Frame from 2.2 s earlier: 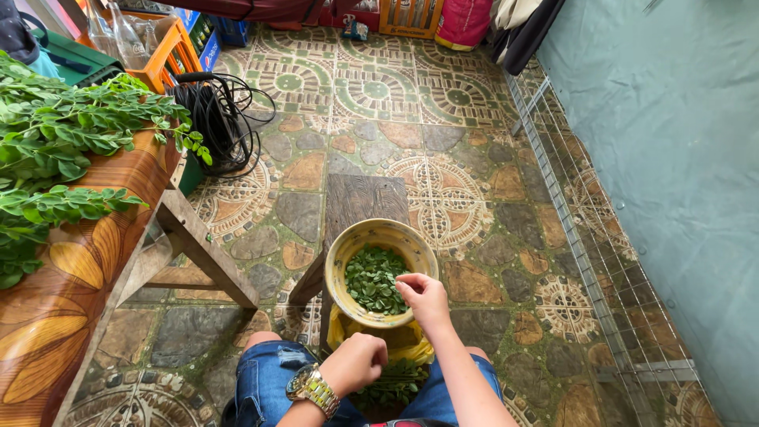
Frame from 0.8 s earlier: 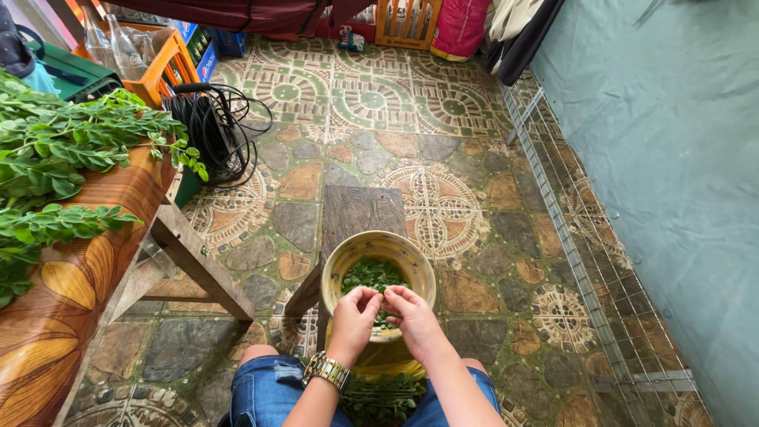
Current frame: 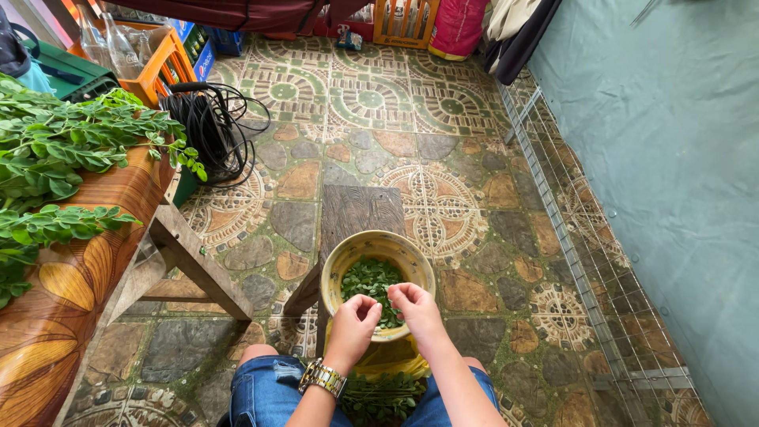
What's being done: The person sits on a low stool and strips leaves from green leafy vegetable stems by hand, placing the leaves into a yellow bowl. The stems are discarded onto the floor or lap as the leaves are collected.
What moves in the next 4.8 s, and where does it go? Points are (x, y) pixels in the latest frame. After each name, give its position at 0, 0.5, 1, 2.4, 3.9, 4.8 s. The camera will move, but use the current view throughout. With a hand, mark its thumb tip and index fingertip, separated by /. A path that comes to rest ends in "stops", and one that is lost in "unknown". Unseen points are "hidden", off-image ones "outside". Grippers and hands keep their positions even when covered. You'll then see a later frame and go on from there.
left hand: (379, 307)/(377, 310) (358, 312)/(358, 304) (360, 320)/(358, 313) (369, 328)/(355, 297) (371, 329)/(360, 298) (370, 300)/(367, 300)
right hand: (393, 290)/(389, 293) (404, 295)/(401, 299) (398, 370)/(401, 365) (395, 276)/(382, 253) (385, 280)/(389, 277) (385, 303)/(389, 296)

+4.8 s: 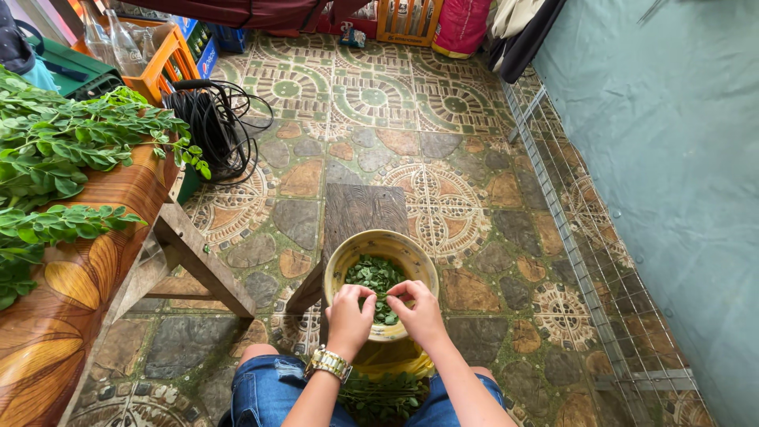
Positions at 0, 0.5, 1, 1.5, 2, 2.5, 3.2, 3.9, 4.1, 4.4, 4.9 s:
left hand: (374, 298)/(371, 298) (374, 295)/(371, 296) (383, 297)/(378, 294) (358, 308)/(358, 290) (362, 314)/(360, 303) (367, 322)/(364, 309) (375, 323)/(373, 310) (387, 316)/(383, 317) stops
right hand: (389, 301)/(392, 294) (386, 294)/(387, 294) (392, 294)/(387, 293) (393, 287)/(391, 278) (393, 302)/(389, 293) (396, 293)/(397, 270) (402, 313)/(405, 315) (400, 309)/(400, 308) (397, 306)/(392, 309) (394, 310)/(394, 312) (395, 313)/(397, 314)

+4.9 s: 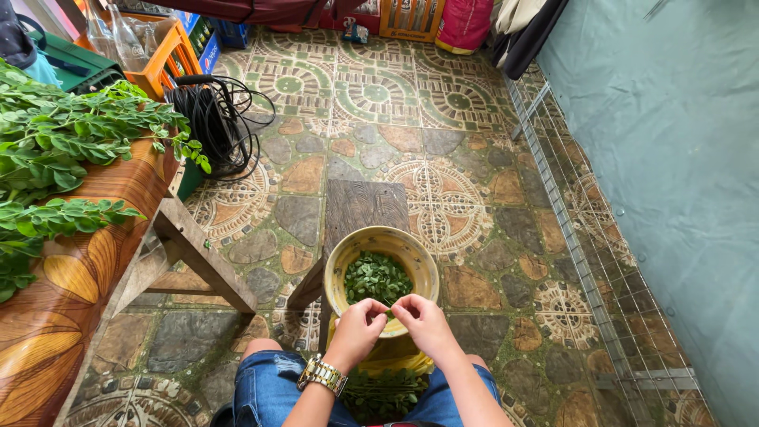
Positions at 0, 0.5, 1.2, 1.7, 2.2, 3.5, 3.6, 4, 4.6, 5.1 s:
left hand: (384, 316)/(384, 313) (385, 315)/(384, 313) (383, 312)/(382, 311) (380, 314)/(377, 300) (382, 310)/(379, 300) (373, 313)/(369, 296) stops
right hand: (395, 309)/(397, 310) (395, 311)/(396, 311) (406, 306)/(403, 311) (400, 319)/(398, 312) (394, 303)/(393, 305) (390, 292)/(387, 268) (395, 287)/(389, 263) (395, 257)/(388, 243) (405, 271)/(398, 269) (392, 276)/(393, 272)

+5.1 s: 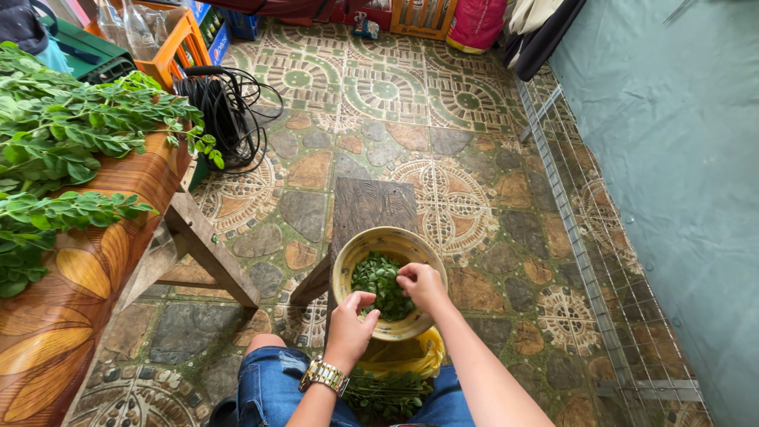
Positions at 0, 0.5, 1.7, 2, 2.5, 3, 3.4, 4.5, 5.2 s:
left hand: (377, 312)/(372, 298) (381, 293)/(378, 280) (365, 315)/(362, 296) (363, 314)/(359, 297) (366, 311)/(363, 298) (370, 318)/(368, 305) (373, 324)/(372, 311) (371, 318)/(369, 303) (359, 316)/(356, 301)
right hand: (398, 278)/(399, 274) (399, 270)/(395, 266) (372, 304)/(368, 261) (385, 304)/(369, 276) (404, 268)/(393, 248) (416, 268)/(407, 256) (412, 309)/(410, 282) (408, 280)/(398, 270) (406, 289)/(402, 276)

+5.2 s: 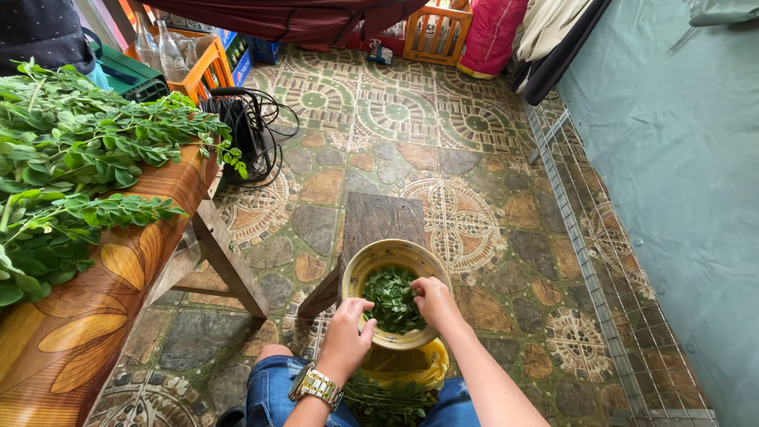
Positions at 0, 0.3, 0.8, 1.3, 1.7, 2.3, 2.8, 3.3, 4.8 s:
long leafy green stem: hidden hidden hidden (70, 199) (86, 166) (222, 86) (336, 153) (360, 193) (384, 194)
left hand: (373, 322)/(370, 307) (367, 308)/(363, 293) (180, 245)/(167, 236) (59, 277)/(40, 278) (103, 252)/(47, 238) (253, 212)/(227, 198) (331, 224)/(333, 221) (306, 225)/(302, 225) (393, 258)/(397, 255)
right hand: (418, 299)/(414, 287) (406, 293)/(406, 283) (272, 231)/(264, 225) (113, 260)/(108, 256) (83, 245)/(97, 255) (271, 227)/(265, 217) (346, 254)/(359, 230) (383, 273)/(391, 251) (439, 337)/(436, 315)

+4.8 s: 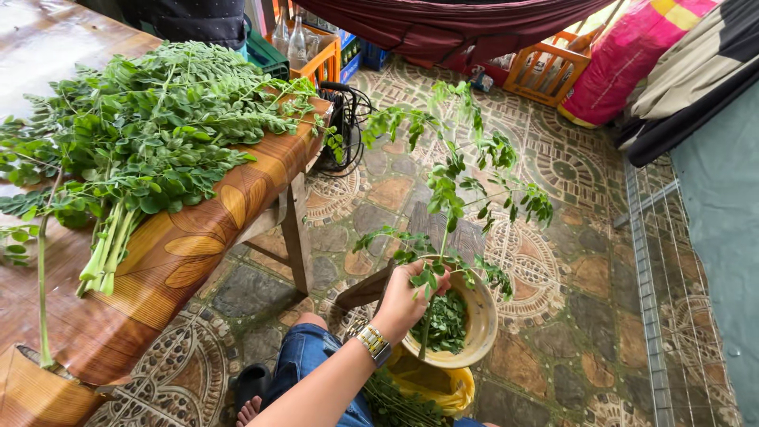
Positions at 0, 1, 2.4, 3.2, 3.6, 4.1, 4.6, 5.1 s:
long leafy green stem: (451, 213) (445, 216) (430, 246) (443, 246) (450, 257) (446, 252) (448, 255) (463, 235)
left hand: (443, 275)/(447, 274) (441, 284)/(444, 278) (434, 289)/(440, 296) (428, 307)/(428, 312) (427, 331)/(434, 328) (431, 324)/(438, 316) (407, 315)/(409, 310) (424, 302)/(429, 291)
right hand: (469, 364)/(471, 342) (479, 385)/(482, 370) (464, 302)/(466, 301) (424, 406)/(423, 396) (450, 349)/(451, 329) (438, 339)/(442, 333) (482, 317)/(476, 317) (439, 321)/(445, 318)

